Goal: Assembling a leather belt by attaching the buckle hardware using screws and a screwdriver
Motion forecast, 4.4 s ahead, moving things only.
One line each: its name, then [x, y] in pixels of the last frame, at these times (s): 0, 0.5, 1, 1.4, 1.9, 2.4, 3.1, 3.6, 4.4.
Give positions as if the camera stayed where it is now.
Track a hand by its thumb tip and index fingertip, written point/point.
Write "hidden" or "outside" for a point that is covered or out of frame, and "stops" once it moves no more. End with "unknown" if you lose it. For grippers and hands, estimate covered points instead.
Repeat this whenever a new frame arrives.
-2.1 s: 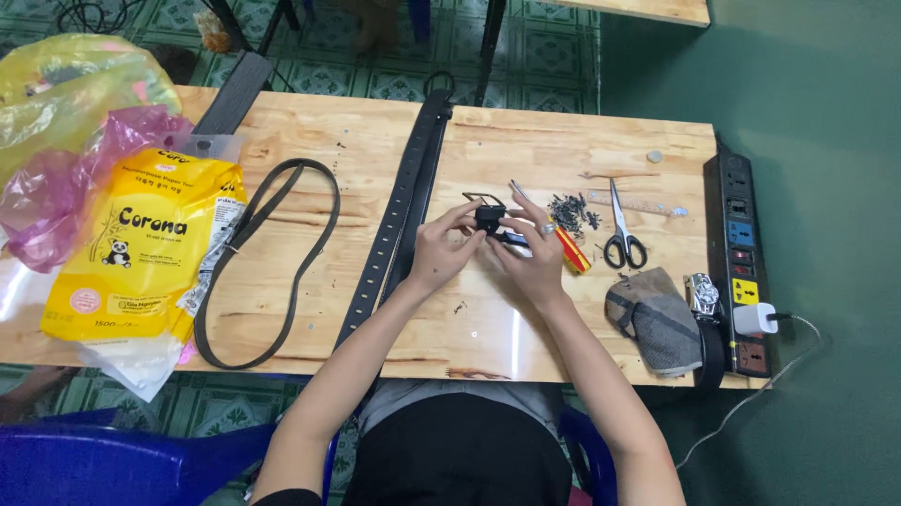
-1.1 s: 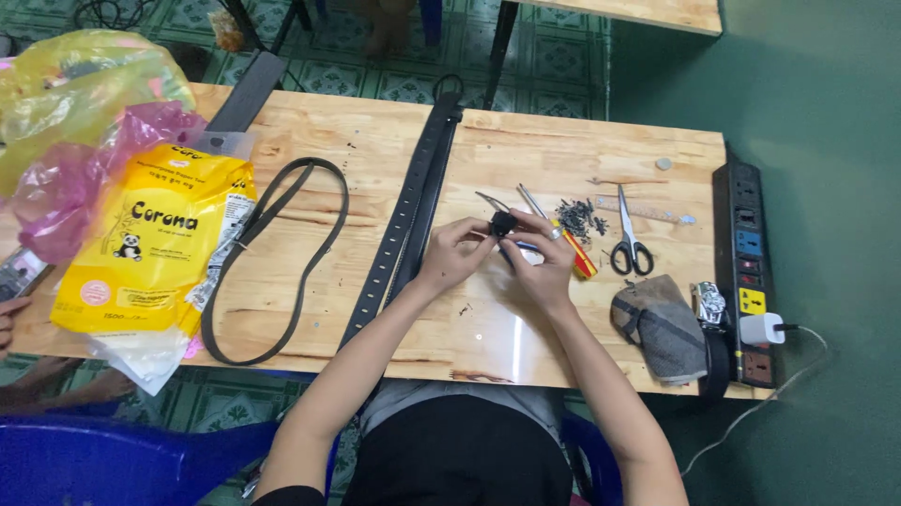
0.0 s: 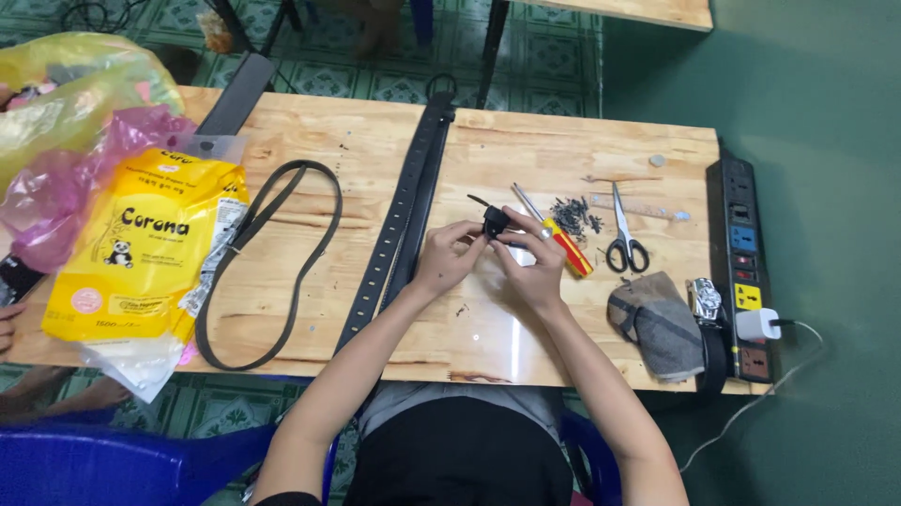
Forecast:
left hand: [485, 234]/[491, 231] [486, 233]/[493, 230] [486, 238]/[490, 238] [486, 238]/[490, 239] [486, 237]/[490, 236] [492, 225]/[494, 231] [486, 215]/[486, 216] [486, 222]/[479, 229] [479, 227]/[479, 232]
right hand: [492, 239]/[497, 237] [491, 240]/[499, 239] [497, 238]/[502, 239] [515, 232]/[515, 233] [497, 238]/[496, 234] [495, 225]/[497, 217] [504, 226]/[498, 217] [496, 221]/[489, 219] [486, 237]/[485, 226]

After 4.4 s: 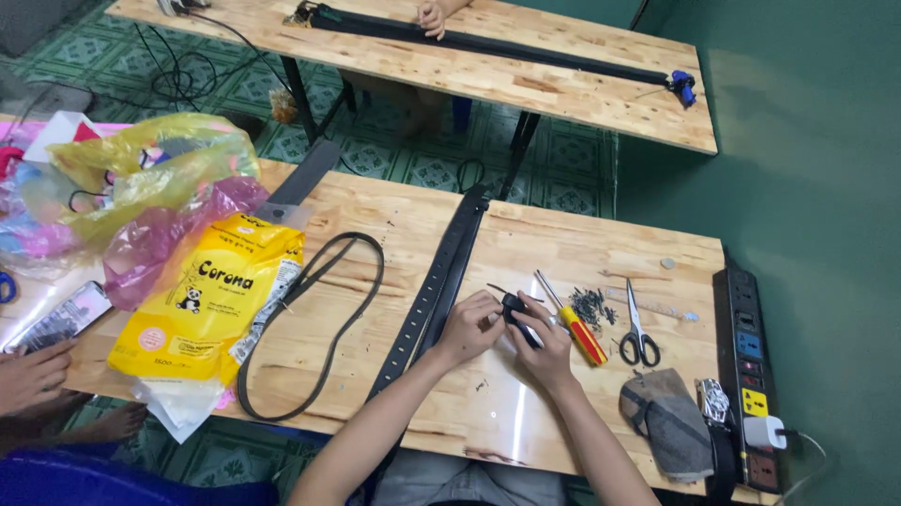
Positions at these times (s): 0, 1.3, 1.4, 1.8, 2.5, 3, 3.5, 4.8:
right hand: [511, 322]/[510, 312] [516, 313]/[518, 308] [516, 313]/[516, 307] [513, 314]/[515, 301] [519, 315]/[520, 308] [527, 305]/[520, 306] [526, 307]/[520, 306] [512, 313]/[518, 300]

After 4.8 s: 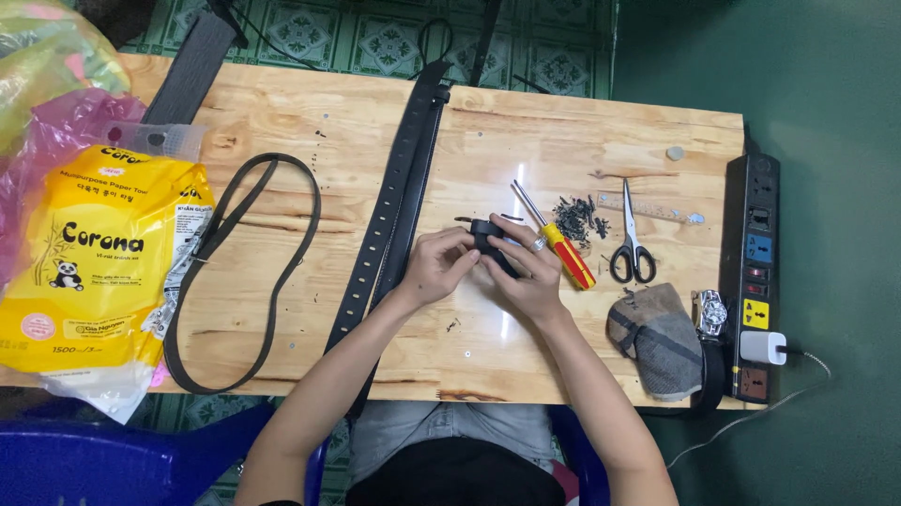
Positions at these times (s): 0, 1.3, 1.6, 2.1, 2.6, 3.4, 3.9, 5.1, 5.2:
right hand: [480, 254]/[486, 239] [491, 249]/[491, 242] [482, 254]/[483, 251] [473, 258]/[474, 256] [474, 262]/[478, 249] [504, 248]/[501, 251] [488, 258]/[491, 255] [489, 259]/[490, 246] [490, 255]/[493, 246]

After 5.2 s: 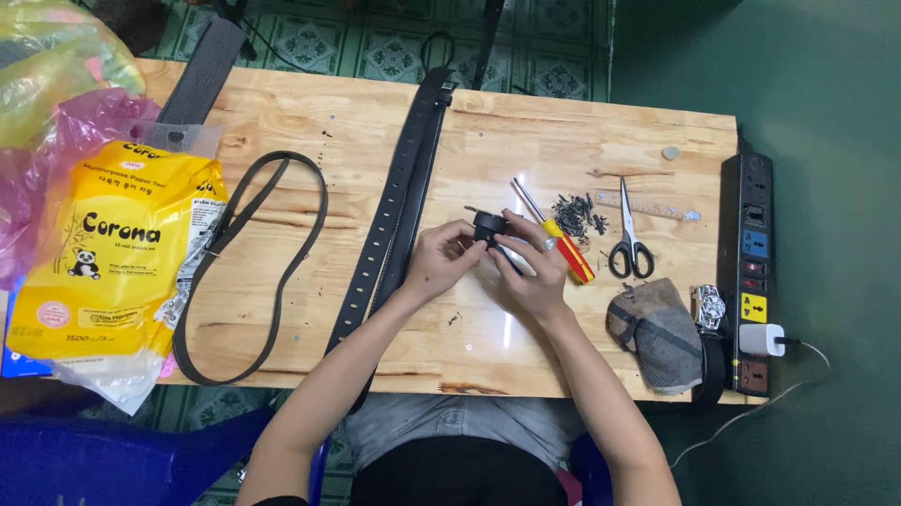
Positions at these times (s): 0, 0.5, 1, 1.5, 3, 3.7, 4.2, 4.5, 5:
left hand: [483, 241]/[481, 245] [489, 243]/[486, 250] [480, 237]/[479, 219] [482, 236]/[479, 205] [482, 232]/[488, 216] [484, 246]/[485, 213] stops
right hand: [490, 245]/[493, 235] [504, 244]/[521, 208] [498, 244]/[511, 216] [498, 240]/[522, 206] [502, 238]/[498, 241] [509, 235]/[500, 232] [500, 237]/[492, 233] stops

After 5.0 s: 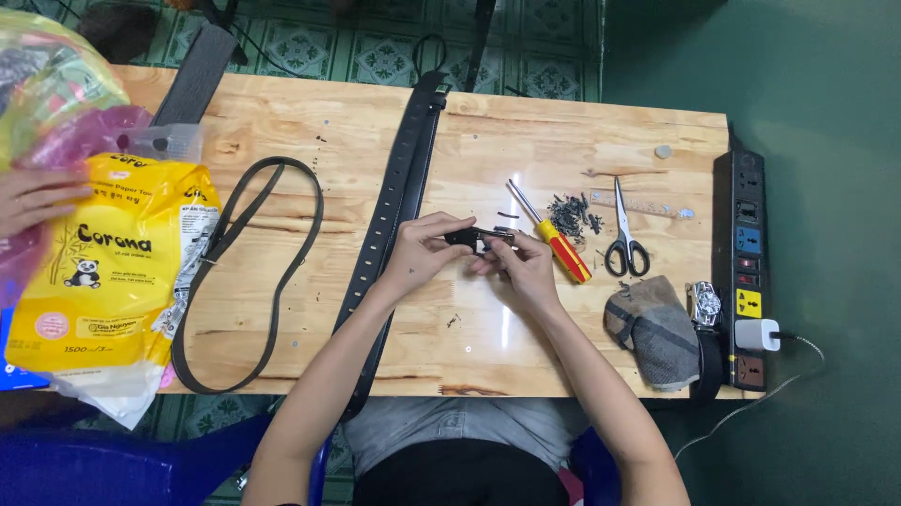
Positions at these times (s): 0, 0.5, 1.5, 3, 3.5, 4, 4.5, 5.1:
metal belt buckle with black leather tab: [477, 238] [481, 234] [506, 256] [499, 250] [504, 253] [505, 254] [475, 234] [484, 233]
left hand: [473, 251]/[474, 217] [477, 249]/[471, 208] [488, 251]/[485, 230] [477, 240]/[478, 230] [481, 243]/[483, 231] [483, 242]/[482, 229] [451, 218]/[454, 208] [461, 222]/[460, 206]
right hand: [492, 242]/[486, 237] [503, 234]/[495, 233] [531, 233]/[499, 234] [508, 268]/[503, 234] [509, 271]/[505, 232] [512, 273]/[507, 235] [494, 253]/[496, 222] [494, 250]/[505, 218]

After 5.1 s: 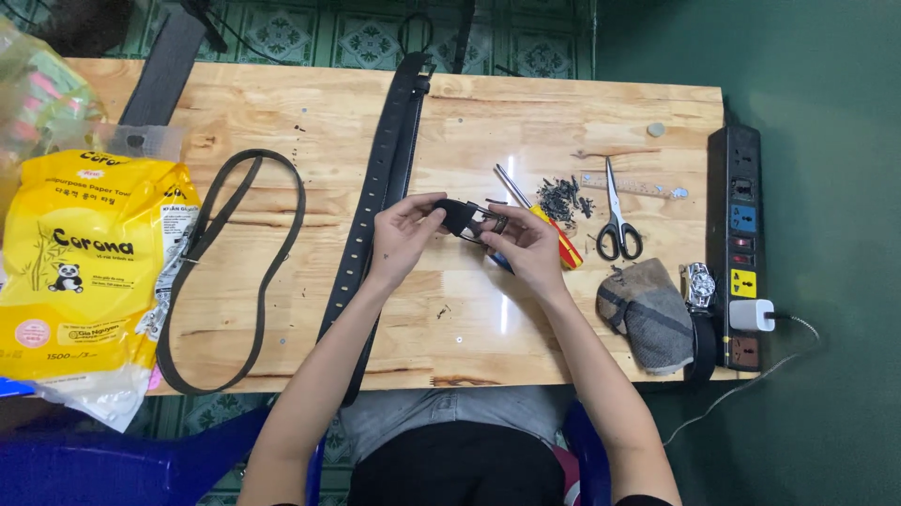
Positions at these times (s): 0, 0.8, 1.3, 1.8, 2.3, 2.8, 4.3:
left hand: [446, 212]/[445, 195] [467, 232]/[463, 206] [470, 238]/[472, 209] [461, 228]/[462, 206] [461, 227]/[462, 207] [464, 230]/[460, 206] [451, 231]/[452, 219]
right hand: [481, 239]/[491, 205] [467, 254]/[483, 209] [462, 255]/[475, 220] [466, 251]/[489, 219] [469, 248]/[482, 215] stops

